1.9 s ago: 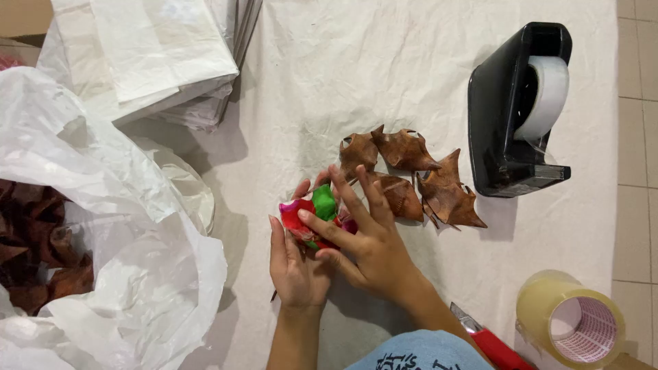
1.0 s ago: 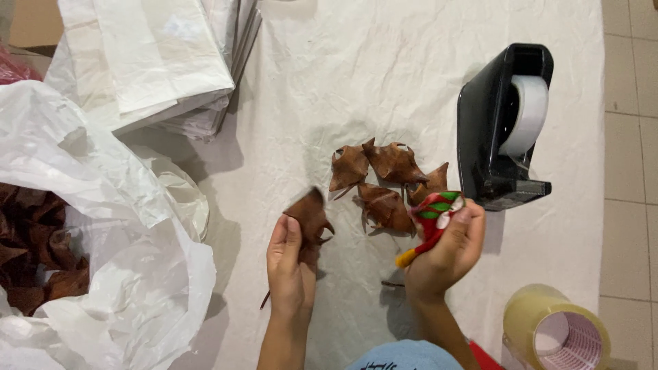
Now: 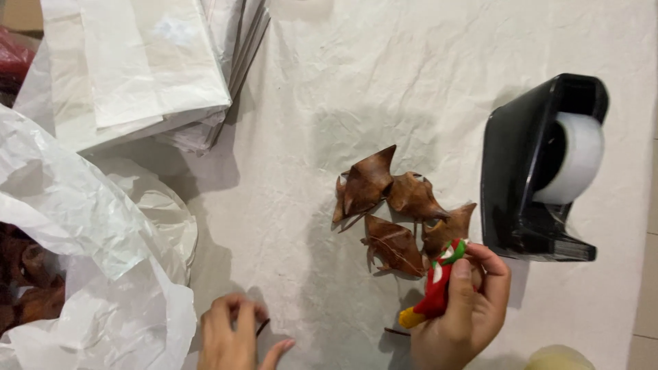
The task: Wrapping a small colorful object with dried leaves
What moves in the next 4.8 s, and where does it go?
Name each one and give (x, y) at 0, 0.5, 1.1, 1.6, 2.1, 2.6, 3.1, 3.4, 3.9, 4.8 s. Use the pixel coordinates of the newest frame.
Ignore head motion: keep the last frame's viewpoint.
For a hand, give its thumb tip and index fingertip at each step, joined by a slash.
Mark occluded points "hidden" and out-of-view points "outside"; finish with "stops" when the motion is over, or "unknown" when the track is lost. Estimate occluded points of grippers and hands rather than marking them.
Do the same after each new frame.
colorful red and green cloth: (437, 286) (368, 266) (370, 300) (388, 303) (383, 298) (354, 294) (351, 287) (359, 299) (367, 294) (359, 297)
thin brown stick: (261, 329) (335, 277) (339, 281) (350, 280) (355, 281) hidden hidden hidden hidden (302, 266)
left hand: (291, 343)/(260, 321) (330, 269)/(331, 267) (339, 273)/(338, 274) (342, 275)/(343, 277) (353, 280)/(356, 297) (341, 271)/(337, 303) (330, 268)/(334, 310) (344, 281)/(346, 318) (337, 278)/(347, 255) (291, 253)/(305, 253)
right hand: (465, 263)/(468, 250) (379, 268)/(374, 242) (347, 284)/(349, 292) (365, 280)/(366, 287) (368, 276)/(369, 279) (356, 285)/(348, 271) (360, 281)/(347, 275) (356, 289)/(350, 281) (347, 289)/(350, 284) (339, 289)/(344, 288)

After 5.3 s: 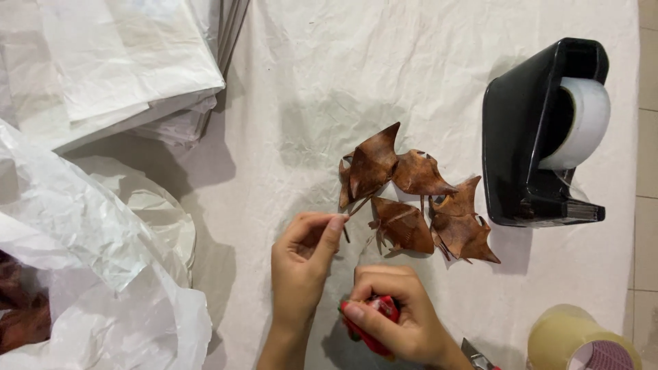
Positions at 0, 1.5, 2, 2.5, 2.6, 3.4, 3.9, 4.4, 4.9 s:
colorful red and green cloth: (376, 319) (391, 301) (392, 296) (393, 291) (396, 292) (391, 274) (363, 238) (337, 214) (305, 323)
brown ray-shaped leaf piece: hidden hidden hidden outside (235, 350) (359, 245) (297, 265) (317, 271) (304, 255)
left hand: (339, 221)/(347, 218) (21, 262)/outside unknown
right hand: (345, 304)/(358, 320) (393, 265)/(385, 281) (393, 260)/(386, 278) (395, 256)/(389, 274) (395, 255)/(388, 276) (368, 257)/(372, 249) (361, 261)/(365, 244) (325, 286)/(322, 231) (329, 329)/(326, 346)

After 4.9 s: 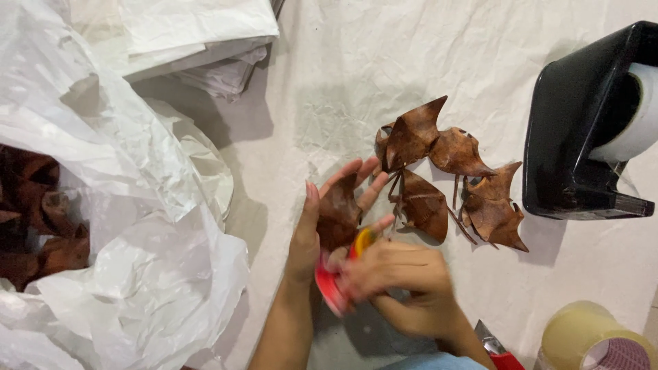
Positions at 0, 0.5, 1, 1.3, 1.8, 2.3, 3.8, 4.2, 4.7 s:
colorful red and green cloth: (337, 275) (338, 222) (356, 212) (345, 207) (344, 242) (341, 243) (389, 217) (405, 208) (358, 205)
brown ray-shaped leaf piece: (338, 214) (335, 241) (343, 228) (338, 237) (349, 212) (354, 215) (367, 250) (356, 241) (332, 230)
left hand: (311, 185)/(359, 163) (311, 196)/(377, 172) (323, 199)/(384, 180) (318, 193)/(373, 174) (314, 194)/(370, 172) (323, 194)/(372, 178) (368, 218)/(408, 198) (350, 212)/(380, 183) (321, 202)/(360, 185)
right hand: (361, 283)/(355, 299) (354, 256)/(347, 214) (358, 243)/(352, 195) (350, 247)/(337, 216) (354, 251)/(352, 236) (359, 259)/(344, 242) (399, 225)/(392, 219) (413, 213)/(421, 202) (439, 215)/(454, 194)

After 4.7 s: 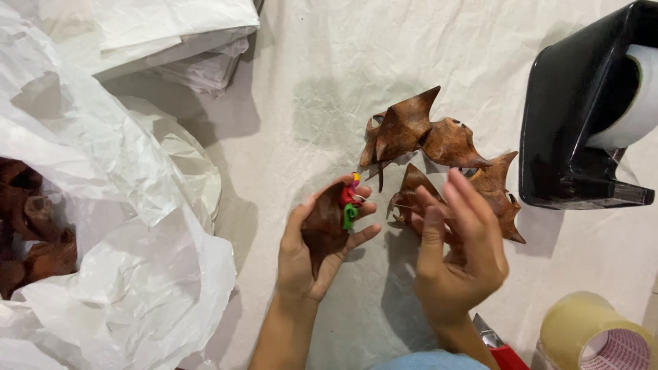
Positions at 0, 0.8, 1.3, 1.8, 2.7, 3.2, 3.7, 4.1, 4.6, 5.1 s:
colorful red and green cloth: (351, 200) (359, 200) (370, 186) (342, 213) (334, 223) (333, 221) (354, 193) (340, 206) (335, 187) (349, 210)
brown ray-shaped leaf piece: (324, 227) (335, 233) (367, 222) (377, 221) (374, 236) (371, 243) (379, 236) (369, 250) (394, 245) (389, 243)
left hand: (312, 198)/(352, 179) (323, 203)/(337, 193) (348, 202)/(357, 188) (320, 200)/(344, 195) (363, 216)/(360, 216) (341, 201)/(349, 199) (358, 216)/(370, 184) (350, 210)/(337, 235) (343, 207)/(364, 196) (359, 227)/(369, 219)
right hand: (432, 208)/(447, 187) (396, 217)/(413, 194) (360, 232)/(387, 211) (379, 224)/(398, 210) (369, 242)/(382, 222) (367, 244)/(379, 228) (373, 234)/(388, 219) (358, 252)/(367, 230) (397, 236)/(403, 222) (392, 233)/(399, 223)

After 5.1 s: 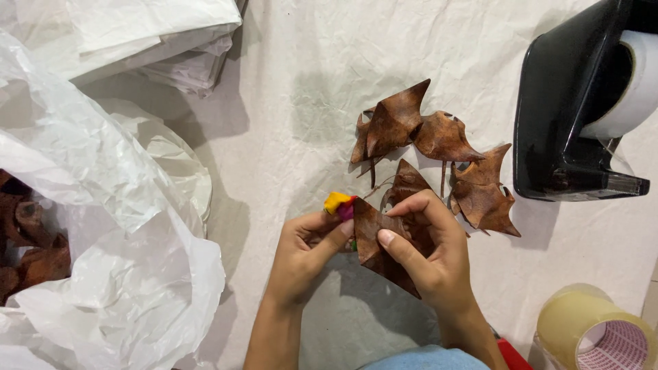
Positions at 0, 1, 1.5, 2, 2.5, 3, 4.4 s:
colorful red and green cloth: (341, 210) (338, 198) (352, 213) (358, 207) (354, 216) stops
left hand: (352, 227)/(362, 217) (336, 212)/(341, 196) (339, 228)/(352, 218) (354, 225)/(352, 204) (339, 208)/(352, 207) (343, 210)/(347, 213) (350, 220)/(350, 213)
right hand: (384, 233)/(392, 221) (378, 232)/(388, 226) (380, 218)/(392, 210) (355, 245)/(364, 225) (359, 245)/(364, 225) (350, 250)/(356, 228) (356, 248)/(375, 233)

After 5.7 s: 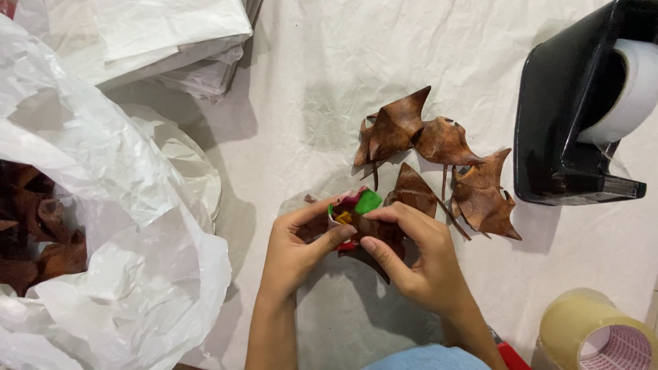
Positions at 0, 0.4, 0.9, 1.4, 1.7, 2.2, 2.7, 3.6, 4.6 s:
colorful red and green cloth: (352, 213) (342, 219) (290, 197) (326, 197) (331, 205) (335, 197) (356, 203) (305, 183) (326, 210)
brown ray-shaped leaf piece: (373, 238) (369, 247) (364, 236) (387, 241) (387, 240) (377, 238) (378, 238) (364, 231) (373, 235)
left hand: (353, 231)/(351, 197) (349, 217)/(342, 214) (285, 195)/(282, 192) (304, 210)/(315, 190) (307, 206)/(308, 188) (325, 216)/(316, 167) (365, 223)/(374, 198) (302, 193)/(317, 169) (355, 217)/(332, 175)
right hand: (363, 239)/(367, 221) (354, 251)/(354, 230) (370, 237)/(373, 221) (400, 234)/(393, 222) (397, 230)/(394, 222) (388, 229)/(385, 223) (380, 226)/(378, 212) (375, 227)/(377, 218) (376, 226)/(379, 213)

